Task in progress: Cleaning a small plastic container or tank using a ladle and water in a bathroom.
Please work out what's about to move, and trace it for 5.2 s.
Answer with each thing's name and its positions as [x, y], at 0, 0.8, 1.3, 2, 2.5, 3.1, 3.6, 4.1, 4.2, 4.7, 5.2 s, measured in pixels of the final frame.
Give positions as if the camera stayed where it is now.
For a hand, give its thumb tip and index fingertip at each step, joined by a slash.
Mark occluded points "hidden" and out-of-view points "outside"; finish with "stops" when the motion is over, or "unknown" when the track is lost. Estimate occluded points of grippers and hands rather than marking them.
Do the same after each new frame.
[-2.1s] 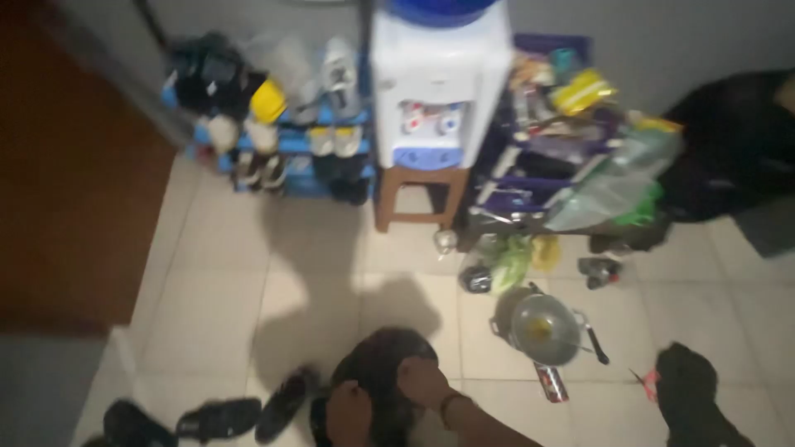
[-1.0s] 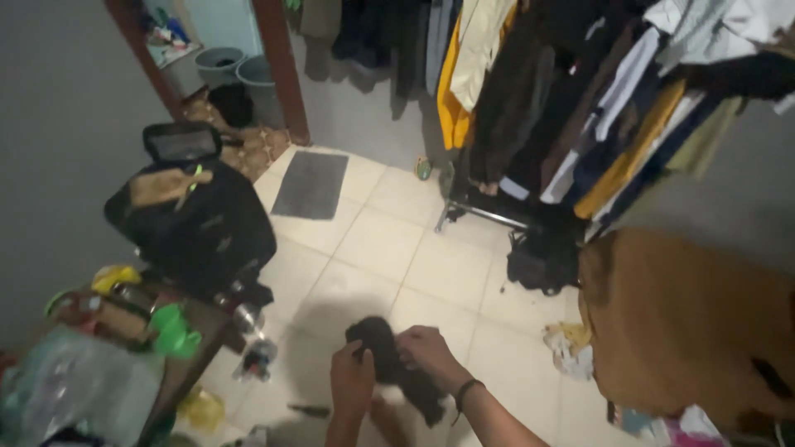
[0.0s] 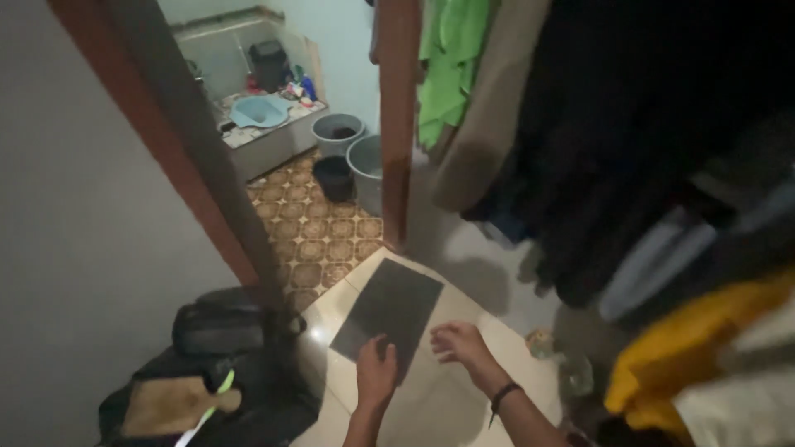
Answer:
left hand: [391, 342]/[381, 334] [316, 163]/[312, 163] [285, 117]/[281, 119] [246, 82]/[248, 86] [233, 63]/[233, 64] [228, 46]/[229, 47] [232, 45]/[233, 45] [252, 52]/[250, 57] [255, 49]/[249, 54] [262, 53]/[257, 61] [260, 53]/[258, 58]
right hand: [441, 331]/[433, 334] [358, 143]/[353, 147] [320, 96]/[317, 100] [280, 67]/[278, 70] [260, 49]/[258, 53] [249, 32]/[248, 35] [253, 29]/[252, 33] [279, 50]/[279, 51] stops

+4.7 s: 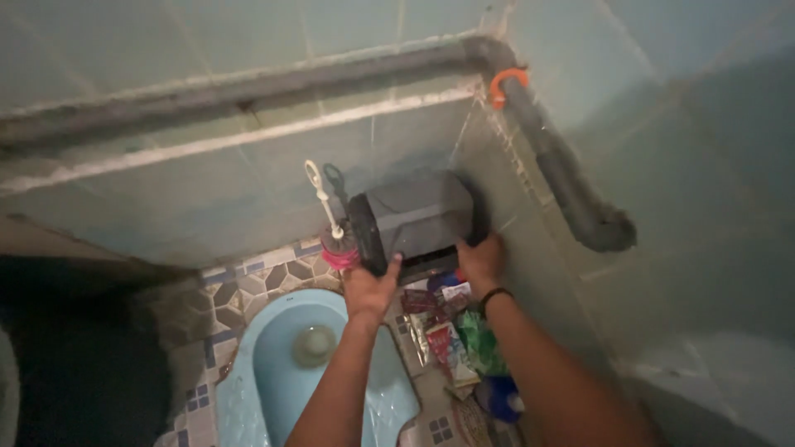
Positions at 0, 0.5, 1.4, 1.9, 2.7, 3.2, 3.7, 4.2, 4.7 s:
dark gray plastic bin body: [426, 263] [423, 262] [450, 278] [409, 338] outside outside outside outside outside
gray swing-top bin lid: [416, 219] [417, 213] [422, 236] [357, 303] outside outside outside outside outside
left hand: [400, 260]/[372, 266] [394, 262]/[375, 274] [407, 314]/[389, 318] [360, 400]/[328, 397] outside outside outside outside outside
right hand: [456, 240]/[478, 231] [469, 242]/[484, 236] [489, 246]/[498, 226] [446, 295]/[460, 262] outside outside outside outside outside

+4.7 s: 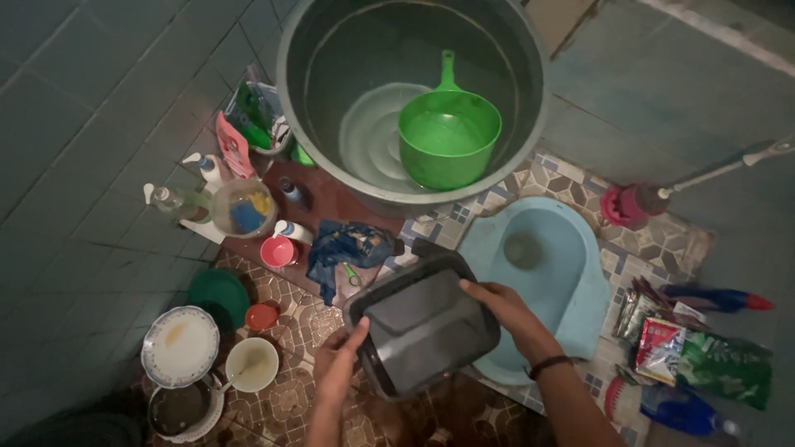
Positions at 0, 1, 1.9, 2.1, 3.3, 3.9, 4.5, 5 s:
gray swing-top bin lid: [422, 325] [422, 333] [427, 332] [428, 330] [426, 328] [424, 326] [426, 326] [441, 337]
left hand: [364, 323]/[366, 330] [364, 328]/[359, 336] [371, 337]/[357, 333] [370, 340]/[350, 333] [356, 295]/[355, 288] [375, 295]/[383, 291] [373, 287]/[378, 276] [399, 292]/[363, 264]
right hand: [465, 282]/[471, 292] [459, 286]/[472, 289] [468, 280]/[474, 283] [469, 278]/[477, 281] [452, 269]/[458, 254] [448, 267]/[463, 244] [447, 261]/[451, 245] [475, 275]/[468, 261]

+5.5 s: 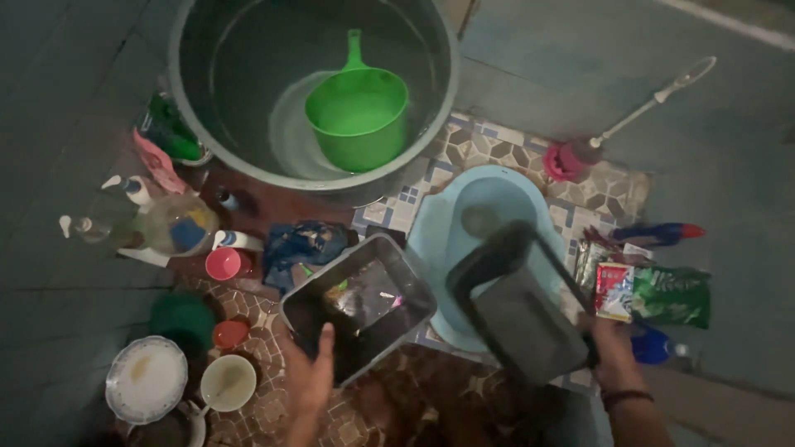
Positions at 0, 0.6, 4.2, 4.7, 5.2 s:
dark gray plastic bin body: [358, 308] [347, 305] [357, 287] [343, 293] [331, 290]
gray swing-top bin lid: [522, 307] [546, 330] hidden hidden [445, 328]
green plastic ladle: [356, 117] [356, 117] [340, 106] [325, 98] [312, 58]
left hand: [326, 328]/[281, 321] [321, 356]/[305, 335] [335, 353]/[313, 340] [317, 346]/[295, 331] [308, 345]/[267, 332]
right hand: [602, 305]/[582, 313] [526, 384]/[537, 376] [343, 150]/[370, 151] [329, 155]/[345, 143] [326, 135]/[342, 129]

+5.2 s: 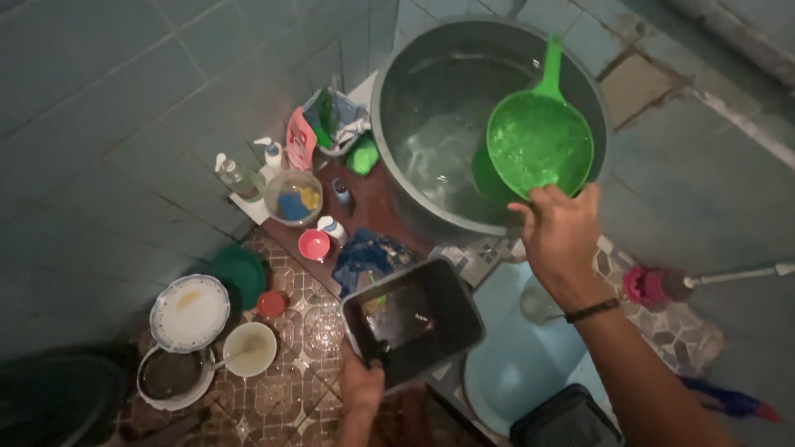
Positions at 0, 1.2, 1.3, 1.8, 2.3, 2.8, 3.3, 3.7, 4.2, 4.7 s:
dark gray plastic bin body: [412, 323] [429, 313] [430, 312] [422, 315] [433, 310] [410, 324] [413, 321] [414, 324] [405, 323] [398, 334]
green plastic ladle: [538, 145] [369, 369] [364, 373] [347, 381] [356, 354] [498, 132] [519, 158] stops
left hand: [375, 364]/[342, 334] [357, 352]/[346, 337] [357, 353]/[347, 337] [359, 334]/[349, 322] [362, 334]/[352, 323] [375, 360]/[343, 319] [396, 394]/[392, 371] [387, 391]/[388, 382] [385, 391]/[392, 377] [340, 396]/[338, 393]
right hand: [513, 205]/[530, 206] [375, 444]/[381, 413] outside/[382, 417] [368, 446]/[376, 398] [408, 388]/[388, 359] [490, 202]/[511, 195] [505, 213]/[523, 185] [516, 216]/[541, 177] [425, 349]/[426, 308] [406, 412]/[408, 390]

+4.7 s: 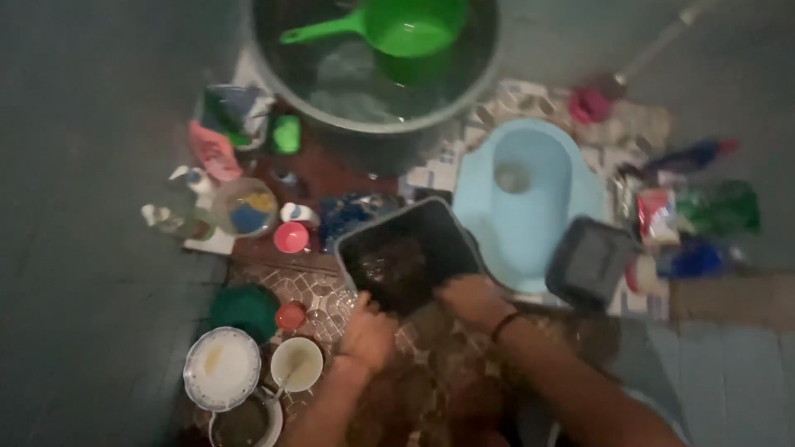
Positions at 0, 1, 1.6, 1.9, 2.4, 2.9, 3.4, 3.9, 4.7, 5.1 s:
dark gray plastic bin body: [407, 257] [473, 345] [457, 342] [455, 346] [458, 362] [458, 374] [456, 394] [473, 405] [446, 345] [440, 319]
left hand: [390, 334]/[388, 334] [433, 393]/[433, 394] [459, 373]/[439, 362] [463, 368]/[451, 354] [483, 367]/[474, 350] [499, 366]/[490, 349] [509, 373]/[499, 352] [516, 381]/[501, 350] [400, 383]/[394, 378] [396, 378]/[392, 371]
right hand: [452, 313]/[443, 296] [493, 406]/[487, 398] [482, 381]/[476, 363] [478, 374]/[472, 360] [494, 373]/[487, 360] [499, 374]/[490, 365] [494, 377]/[492, 374] [505, 383]/[498, 380] [485, 404]/[480, 397] [471, 388]/[469, 378]

